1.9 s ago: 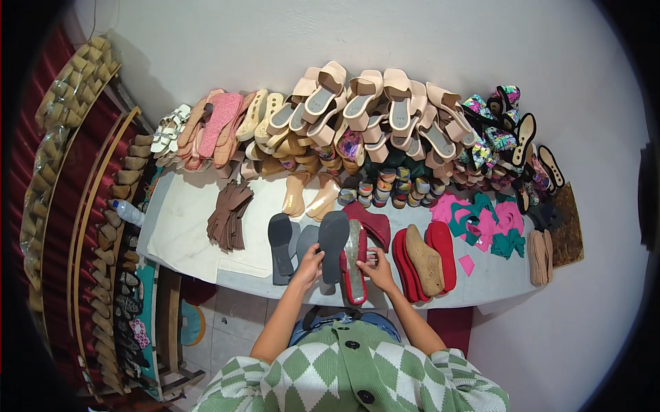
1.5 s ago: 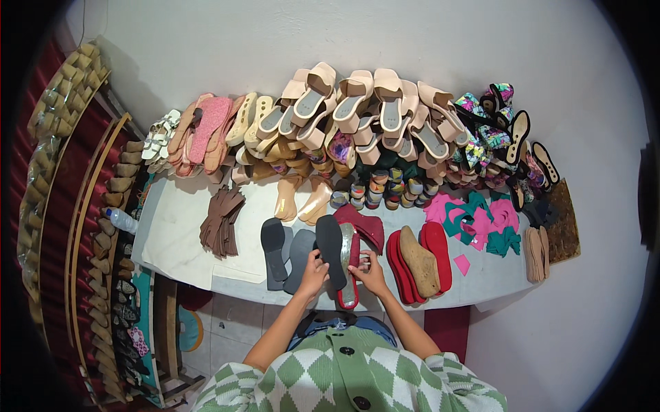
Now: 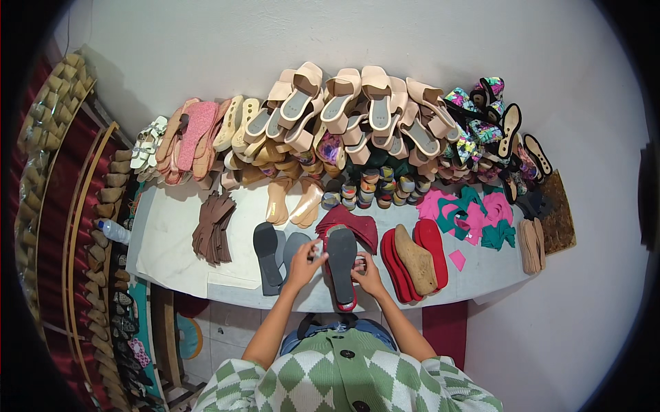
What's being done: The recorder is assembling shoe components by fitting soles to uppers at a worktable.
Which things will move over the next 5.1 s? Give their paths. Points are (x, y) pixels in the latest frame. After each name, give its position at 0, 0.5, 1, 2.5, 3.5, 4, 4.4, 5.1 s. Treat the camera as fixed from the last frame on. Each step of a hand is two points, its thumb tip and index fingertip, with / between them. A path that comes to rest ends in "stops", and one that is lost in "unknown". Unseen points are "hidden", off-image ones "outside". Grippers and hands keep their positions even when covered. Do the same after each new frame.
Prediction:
red slide sandal: (343, 271) (345, 271) (341, 273) (342, 280) (344, 278) (344, 276) (342, 275) (335, 257)
dark grey outsole: (341, 262) (345, 261) (341, 265) (340, 274) (344, 269) (343, 266) (341, 264) (333, 246)
left hand: (327, 260)/(320, 242) (333, 229)/(340, 226) (322, 233)/(336, 231) (330, 242)/(336, 238) (331, 237)/(335, 236) (327, 244)/(336, 234) (334, 247)/(327, 234) (325, 232)/(316, 219)
right hand: (350, 272)/(357, 255) (358, 263)/(361, 250) (354, 260)/(359, 258) (350, 251)/(351, 242) (355, 235)/(350, 236) (363, 242)/(359, 241) (352, 247)/(356, 244) (343, 269)/(352, 265)

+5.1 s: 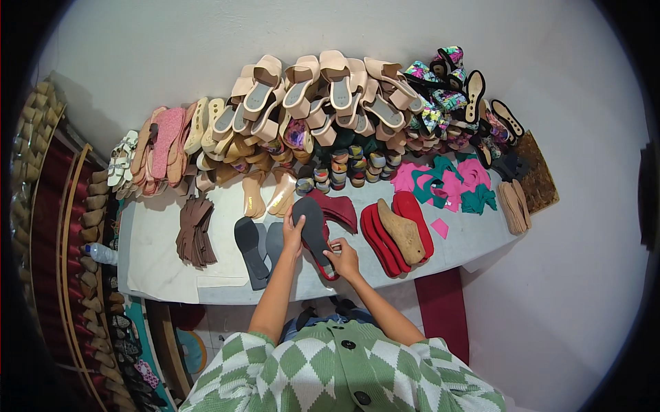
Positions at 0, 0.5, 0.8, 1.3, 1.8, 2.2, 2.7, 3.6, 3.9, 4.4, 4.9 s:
red slide sandal: (316, 241) (321, 238) (323, 237) (319, 235) (315, 243) (317, 241) (320, 239) (326, 242) (326, 241) (308, 244) (295, 245)
dark grey outsole: (312, 231) (318, 228) (321, 227) (315, 225) (311, 231) (314, 230) (317, 228) (327, 230) (326, 230) (304, 235) (282, 240)
left hand: (302, 218)/(291, 207) (322, 241)/(312, 225) (324, 241)/(314, 225) (321, 252)/(317, 241) (313, 259)/(310, 244) (319, 257)/(315, 245) (319, 256)/(312, 244) (326, 260)/(310, 212) (325, 232)/(321, 200) (302, 234)/(292, 217) (271, 243)/(259, 242)
right hand: (325, 252)/(333, 246) (331, 255)/(337, 247) (332, 254)/(340, 248) (329, 246)/(333, 247) (322, 255)/(328, 252) (326, 257)/(330, 253) (328, 259)/(334, 253) (333, 268)/(338, 261) (333, 267)/(338, 260) (336, 262)/(333, 252) (309, 191)/(303, 181)

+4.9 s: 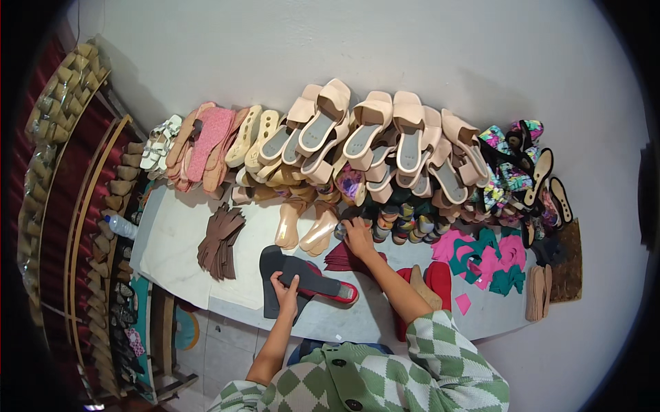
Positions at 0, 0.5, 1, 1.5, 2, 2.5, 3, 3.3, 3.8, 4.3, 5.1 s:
dark grey outsole: (307, 278) (311, 282) (319, 280) (318, 281) (319, 281) (312, 268) (310, 266) (310, 269) (310, 266) (308, 264) (317, 272)
multicolored block heel: (343, 230) (352, 241) (376, 301) (358, 302) (356, 291) stops
left hand: (296, 279)/(284, 273) (308, 286)/(294, 271) (316, 285)/(302, 264) (313, 286)/(299, 264) (316, 286)/(306, 262) (348, 304)/(357, 284) (346, 304)/(356, 284) (345, 307)/(355, 289) (348, 296)/(355, 283) (349, 293)/(351, 282) (315, 257)/(308, 238)
right hand: (348, 235)/(345, 224) (354, 246)/(357, 234) (376, 299)/(372, 301) (361, 300)/(365, 293) (357, 290)/(366, 288) (356, 289)/(368, 287) (354, 287)/(367, 285) (354, 294)/(356, 296) (354, 297)/(357, 299) (356, 297)/(351, 295) (359, 293)/(353, 291)

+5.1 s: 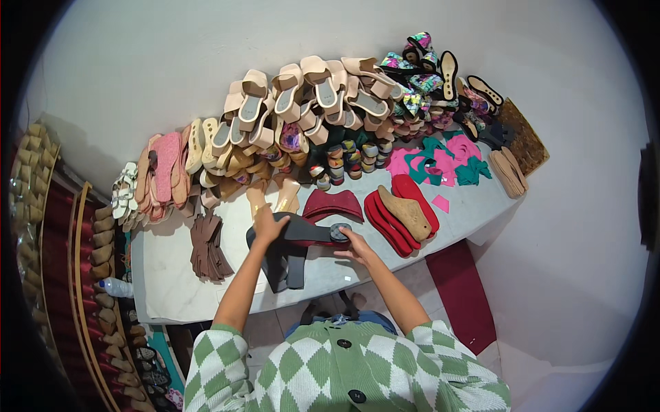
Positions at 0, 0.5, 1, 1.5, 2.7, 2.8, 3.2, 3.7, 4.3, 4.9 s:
red slide sandal: (307, 236) (305, 237) (322, 241) (325, 242) (334, 245) (334, 245) (335, 248) (333, 248) (338, 249) (347, 248)
dark grey outsole: (299, 230) (296, 244) (313, 245) hidden hidden hidden hidden hidden hidden hidden
multicolored block heel: (340, 233) (332, 241) (355, 247) (363, 252) hidden hidden hidden hidden hidden hidden
wooden shoe last: hidden hidden (339, 227) (345, 232) (356, 244) (356, 243) (356, 247) (352, 245) (373, 244) (430, 194)
left hand: (291, 218)/(278, 204) (276, 249)/(268, 237) (294, 244)/(288, 236) (306, 247)/(299, 238) (319, 254)/(307, 249) (320, 255)/(307, 248) (311, 256)/(314, 231) (312, 251)/(317, 236) stops
right hand: (342, 229)/(337, 233) (332, 238)/(338, 236) (356, 257)/(361, 226) (368, 257)/(371, 235) (373, 258)/(385, 233) (374, 258)/(384, 235) (375, 260)/(380, 235) (365, 257)/(358, 238) (397, 255)/(391, 237) (438, 213)/(446, 203)

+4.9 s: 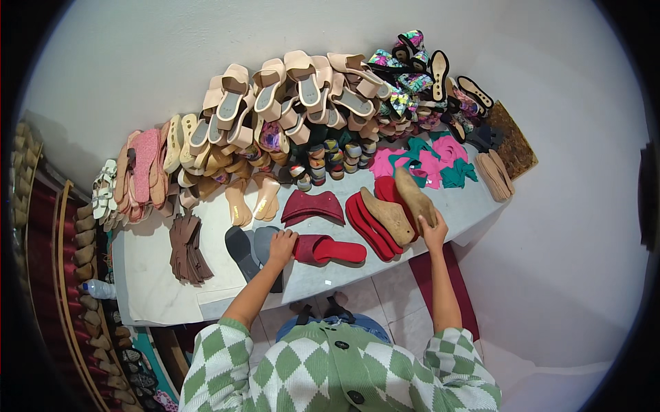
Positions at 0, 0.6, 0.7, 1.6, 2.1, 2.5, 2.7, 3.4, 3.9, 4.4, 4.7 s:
red slide sandal: (328, 250) (326, 250) (327, 251) (324, 251) (325, 248) (325, 250) (327, 249) (330, 250) (326, 258) (298, 287) (262, 330)
wooden shoe last: (415, 198) (421, 201) (421, 204) (422, 210) stops
left hand: (292, 255)/(297, 238) (291, 253)/(294, 238) (291, 254)/(293, 239) (299, 257)/(304, 264) (294, 253)/(290, 256) (294, 250)/(288, 241) (296, 250)/(289, 241) (299, 247)/(296, 244) (292, 258)/(290, 255) (266, 308)/(266, 304) (237, 352)/(237, 346)
right hand: (422, 218)/(431, 208) (425, 215)/(434, 207) (427, 218)/(435, 209) (355, 265)/(355, 241) (360, 264)/(358, 243) (354, 264)/(365, 245) (358, 250)/(364, 255) (364, 249)/(365, 254) (364, 254)/(361, 255) (335, 268)/(334, 268) (291, 304)/(290, 302)

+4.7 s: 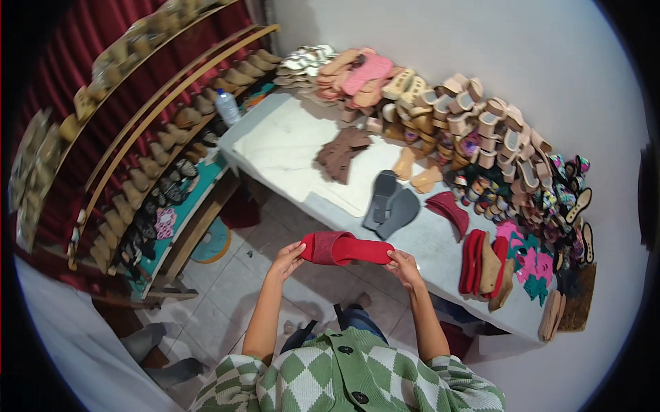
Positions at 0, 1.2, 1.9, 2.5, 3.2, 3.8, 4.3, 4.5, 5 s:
red slide sandal: (344, 249) (134, 188) (99, 191) (94, 187) (95, 185) (95, 183) (86, 187) stops
multicolored block heel: hidden (156, 210) (112, 213) (103, 201) (103, 197) (104, 197) (92, 198) stops
left hand: (304, 245)/(305, 243) (128, 178)/(132, 180) (101, 169)/(104, 164) (95, 169)/(98, 163) (96, 172)/(100, 170) (98, 169)/(101, 167) (84, 174)/(85, 167) (85, 196)/(83, 187) (197, 248)/(199, 220)
right hand: (390, 252)/(386, 251) (165, 199)/(169, 201) (104, 207)/(113, 208) (91, 197)/(101, 199) (92, 192)/(99, 193) (91, 191)/(98, 193) (98, 197)/(107, 188) (104, 207)/(103, 191) (213, 235)/(211, 213)

